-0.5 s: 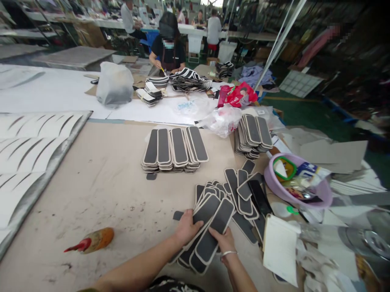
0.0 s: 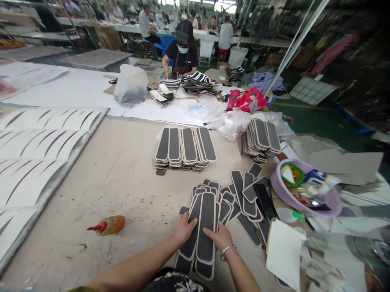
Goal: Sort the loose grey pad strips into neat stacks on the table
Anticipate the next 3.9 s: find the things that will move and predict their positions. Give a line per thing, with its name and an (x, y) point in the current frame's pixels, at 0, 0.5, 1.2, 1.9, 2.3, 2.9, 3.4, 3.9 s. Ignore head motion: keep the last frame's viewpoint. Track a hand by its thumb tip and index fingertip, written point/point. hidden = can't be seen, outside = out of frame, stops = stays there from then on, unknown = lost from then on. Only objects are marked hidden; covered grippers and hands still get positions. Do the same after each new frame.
bunch of grey pad strips: (202, 231) (206, 229) (201, 215) (206, 226) (203, 216) (209, 228) (211, 232) (208, 232)
grey pad strip with beige border: hidden hidden hidden hidden hidden (215, 223) (235, 224) (221, 230)
left hand: (196, 220)/(192, 214) (197, 221)/(197, 216) (202, 232)/(203, 229) (200, 238)/(205, 228) (200, 230)/(203, 226) (201, 225)/(202, 223) stops
right hand: (205, 229)/(209, 222) (205, 234)/(208, 226) (213, 241)/(211, 219) (220, 232)/(215, 219) (206, 231)/(210, 209) (214, 229)/(217, 208) (239, 218)/(234, 219) (221, 230)/(225, 220)

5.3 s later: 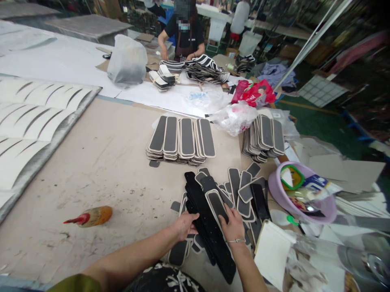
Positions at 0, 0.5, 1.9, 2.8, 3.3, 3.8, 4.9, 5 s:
bunch of grey pad strips: (206, 223) (207, 224) (208, 225) (207, 202) (203, 194) (166, 203) (158, 200) (160, 204)
left hand: (201, 213)/(198, 214) (202, 213)/(200, 214) (204, 210)/(202, 213) (209, 203)/(211, 212) (202, 232)/(200, 197) (163, 222)/(162, 195) (161, 201)/(159, 197) unknown
right hand: (223, 215)/(224, 205) (224, 215)/(224, 203) (217, 219)/(214, 190) (212, 223)/(213, 204) (201, 227)/(202, 215) (163, 218)/(168, 197) (171, 221)/(175, 193) (192, 207)/(197, 187)

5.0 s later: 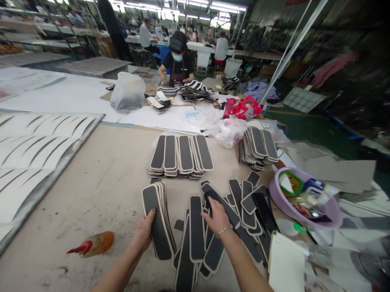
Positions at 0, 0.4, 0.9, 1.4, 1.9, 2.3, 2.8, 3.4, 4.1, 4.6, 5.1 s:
bunch of grey pad strips: (162, 223) (169, 238) (176, 245) (163, 249) (173, 246) (176, 243) (178, 245) (167, 249) (174, 243) (212, 251) (198, 244)
second bunch of grey pad strips: hidden hidden hidden (218, 226) (214, 224) (215, 246) (201, 239) (212, 231) (257, 235) (254, 245) (251, 254)
black-backed grey pad strip: (222, 206) (213, 210) (184, 242) hidden hidden hidden hidden hidden hidden hidden hidden
right hand: (195, 223)/(198, 201) (220, 214)/(222, 205) (183, 228)/(180, 217) (220, 209)/(227, 200) (215, 220)/(221, 211) (218, 238)/(223, 239) (198, 231)/(202, 227) (217, 246)/(219, 226) (235, 255)/(240, 245) unknown

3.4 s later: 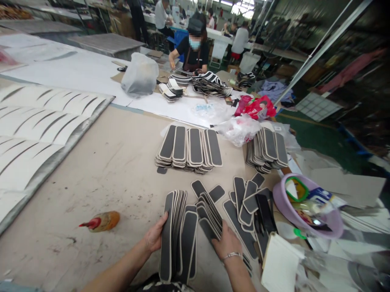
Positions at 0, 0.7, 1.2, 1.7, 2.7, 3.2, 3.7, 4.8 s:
bunch of grey pad strips: (172, 235) (181, 231) (215, 243) (205, 235) (226, 240) (216, 235) (208, 233) (207, 239)
second bunch of grey pad strips: (214, 225) (262, 235) (257, 243) (253, 251) (244, 242) (239, 237) (227, 236) (224, 241)
left hand: (169, 214)/(180, 219) (178, 210)/(187, 218) (215, 218)/(221, 224) (202, 215)/(207, 220) (223, 234)/(226, 224) (214, 219)/(223, 220) (202, 214)/(216, 223) (201, 210)/(216, 221)
right hand: (219, 239)/(222, 221) (239, 250)/(244, 241) unknown

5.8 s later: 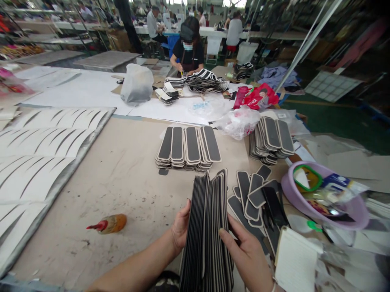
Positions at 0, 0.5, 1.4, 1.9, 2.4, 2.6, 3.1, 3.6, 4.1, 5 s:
second bunch of grey pad strips: (218, 232) (221, 233) (221, 233) (220, 228) (220, 229) (219, 230) (220, 229) (220, 228) (220, 223) (221, 227)
right hand: (222, 229)/(221, 211) (223, 233)/(224, 210) (230, 232)/(221, 218) (213, 235)/(221, 217) (212, 232)/(220, 215) (212, 233)/(220, 215) (212, 232)/(221, 214) (212, 231)/(221, 214) stops

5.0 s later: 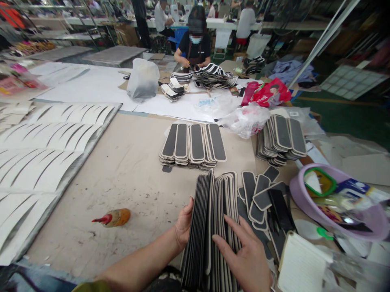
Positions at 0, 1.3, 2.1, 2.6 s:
right hand: (218, 234)/(226, 216) (226, 232)/(223, 219) (218, 233)/(212, 221) (209, 238)/(215, 224)

